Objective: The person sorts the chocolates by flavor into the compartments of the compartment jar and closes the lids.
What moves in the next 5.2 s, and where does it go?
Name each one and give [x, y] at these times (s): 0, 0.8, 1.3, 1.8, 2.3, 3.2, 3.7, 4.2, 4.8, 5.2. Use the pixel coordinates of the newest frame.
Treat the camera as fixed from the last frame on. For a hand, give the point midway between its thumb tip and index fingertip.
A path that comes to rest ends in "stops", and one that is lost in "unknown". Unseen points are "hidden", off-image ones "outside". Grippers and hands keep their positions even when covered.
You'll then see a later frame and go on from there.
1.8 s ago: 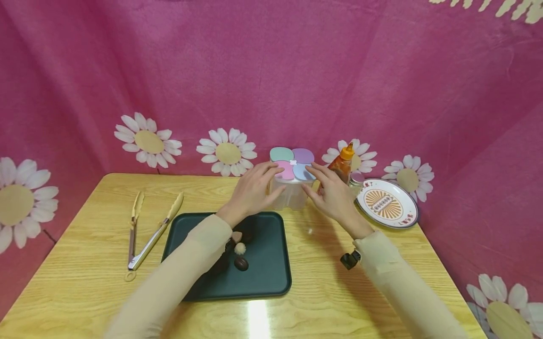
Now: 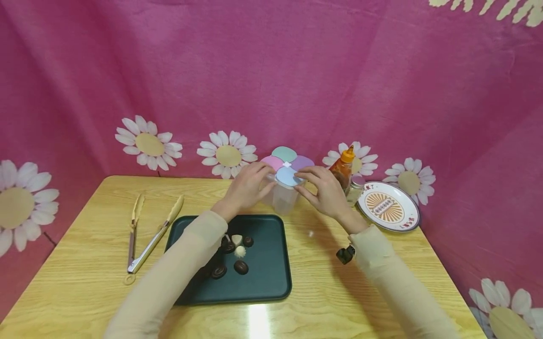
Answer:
left hand: [280, 179] [287, 182] [287, 181] [287, 181] [288, 174] [286, 162] [247, 179] [197, 207] [153, 237] [154, 243]
right hand: [297, 182] [297, 181] [296, 181] [297, 181] [299, 174] [303, 163] stops

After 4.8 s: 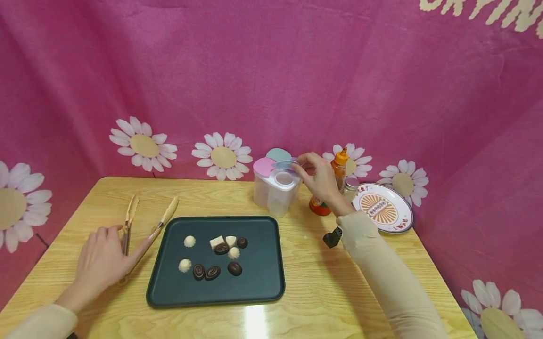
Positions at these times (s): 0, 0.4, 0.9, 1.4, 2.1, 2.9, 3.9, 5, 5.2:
metal tongs with cream tips: [141, 236] [141, 236] [141, 233] [132, 232] [123, 216] [128, 251] [143, 253] [218, 197] [226, 192]
round white chocolate: [189, 241] [189, 241] [189, 241] [189, 241] [189, 241] [189, 241] [191, 238] [261, 185] [269, 180]
left hand: [147, 238] [148, 244] [150, 243] [142, 238] [135, 226] [142, 256] [147, 259] [215, 202] [223, 197]

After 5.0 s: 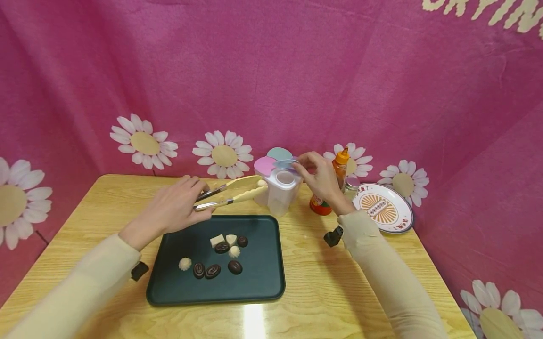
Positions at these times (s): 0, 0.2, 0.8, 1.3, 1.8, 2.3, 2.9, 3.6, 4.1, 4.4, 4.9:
metal tongs with cream tips: [222, 195] [230, 191] [251, 185] [248, 187] [210, 207] [171, 237] [137, 275] [135, 285] [140, 273] [149, 247] [187, 212]
round white chocolate: [262, 184] [270, 179] [287, 174] [282, 207] stops
round white chocolate: [185, 264] [185, 264] [185, 264] [185, 264] [185, 264] [185, 264] [185, 264] [185, 264] [188, 251] [196, 227] [231, 197]
left hand: [216, 201] [224, 196] [243, 188] [239, 190] [206, 211] [168, 242] [132, 282] [132, 295] [136, 279] [143, 257] [182, 220]

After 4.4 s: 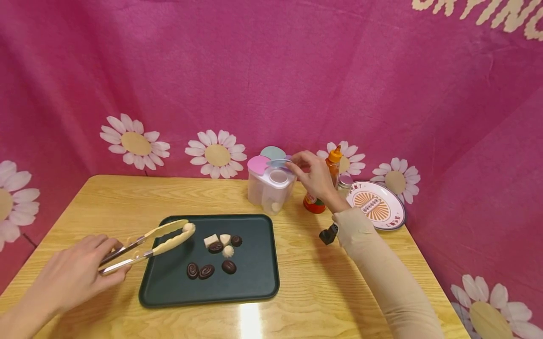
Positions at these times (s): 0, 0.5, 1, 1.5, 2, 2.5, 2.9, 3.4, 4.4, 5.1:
metal tongs with cream tips: [141, 249] [180, 212] [216, 193] [239, 184] [243, 183] [227, 193] [192, 214] [167, 238] [163, 248] [171, 244]
round white chocolate: [188, 228] [224, 197] [255, 178] [276, 173] hidden hidden hidden hidden hidden hidden
left hand: [135, 259] [174, 220] [206, 199] [230, 189] [235, 187] [218, 199] [186, 219] [162, 241] [157, 252] [165, 247]

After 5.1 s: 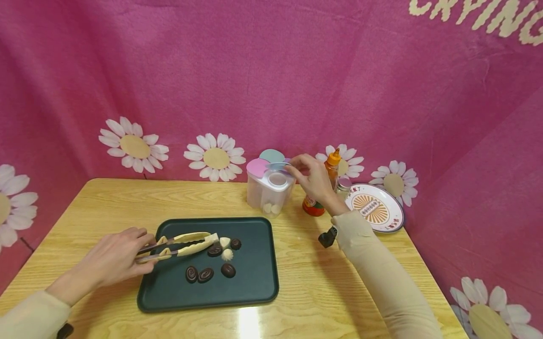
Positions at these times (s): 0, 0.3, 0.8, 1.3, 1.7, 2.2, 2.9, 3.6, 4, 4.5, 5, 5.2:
metal tongs with cream tips: [170, 248] [172, 235] [194, 205] [221, 188] [236, 185] [236, 186] [194, 221] [189, 236] stops
square white chocolate: [212, 238] [214, 223] [238, 193] [263, 178] [276, 177] hidden hidden hidden hidden hidden hidden hidden
left hand: [164, 251] [164, 239] [183, 211] [212, 192] [227, 189] [227, 190] [187, 224] [183, 236] stops

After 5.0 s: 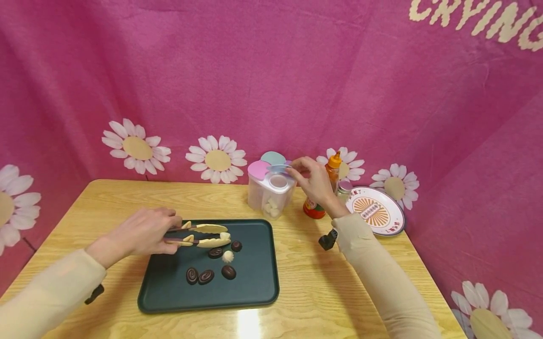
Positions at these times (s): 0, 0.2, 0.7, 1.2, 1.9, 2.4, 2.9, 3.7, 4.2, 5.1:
metal tongs with cream tips: [192, 235] [192, 235] [198, 219] [223, 194] [244, 184] [236, 192] [205, 217] [188, 251] [193, 253] [213, 259]
heart-shaped white chocolate: [225, 235] [225, 236] [234, 218] [261, 187] [278, 176] hidden hidden hidden hidden hidden
round white chocolate: [227, 256] [227, 256] [227, 256] [227, 256] [227, 256] [227, 256] [227, 256] [227, 256] [229, 255] [250, 263]
left hand: [186, 236] [186, 236] [191, 222] [213, 198] [235, 188] [227, 194] [198, 221] [181, 252] [186, 253] [207, 257]

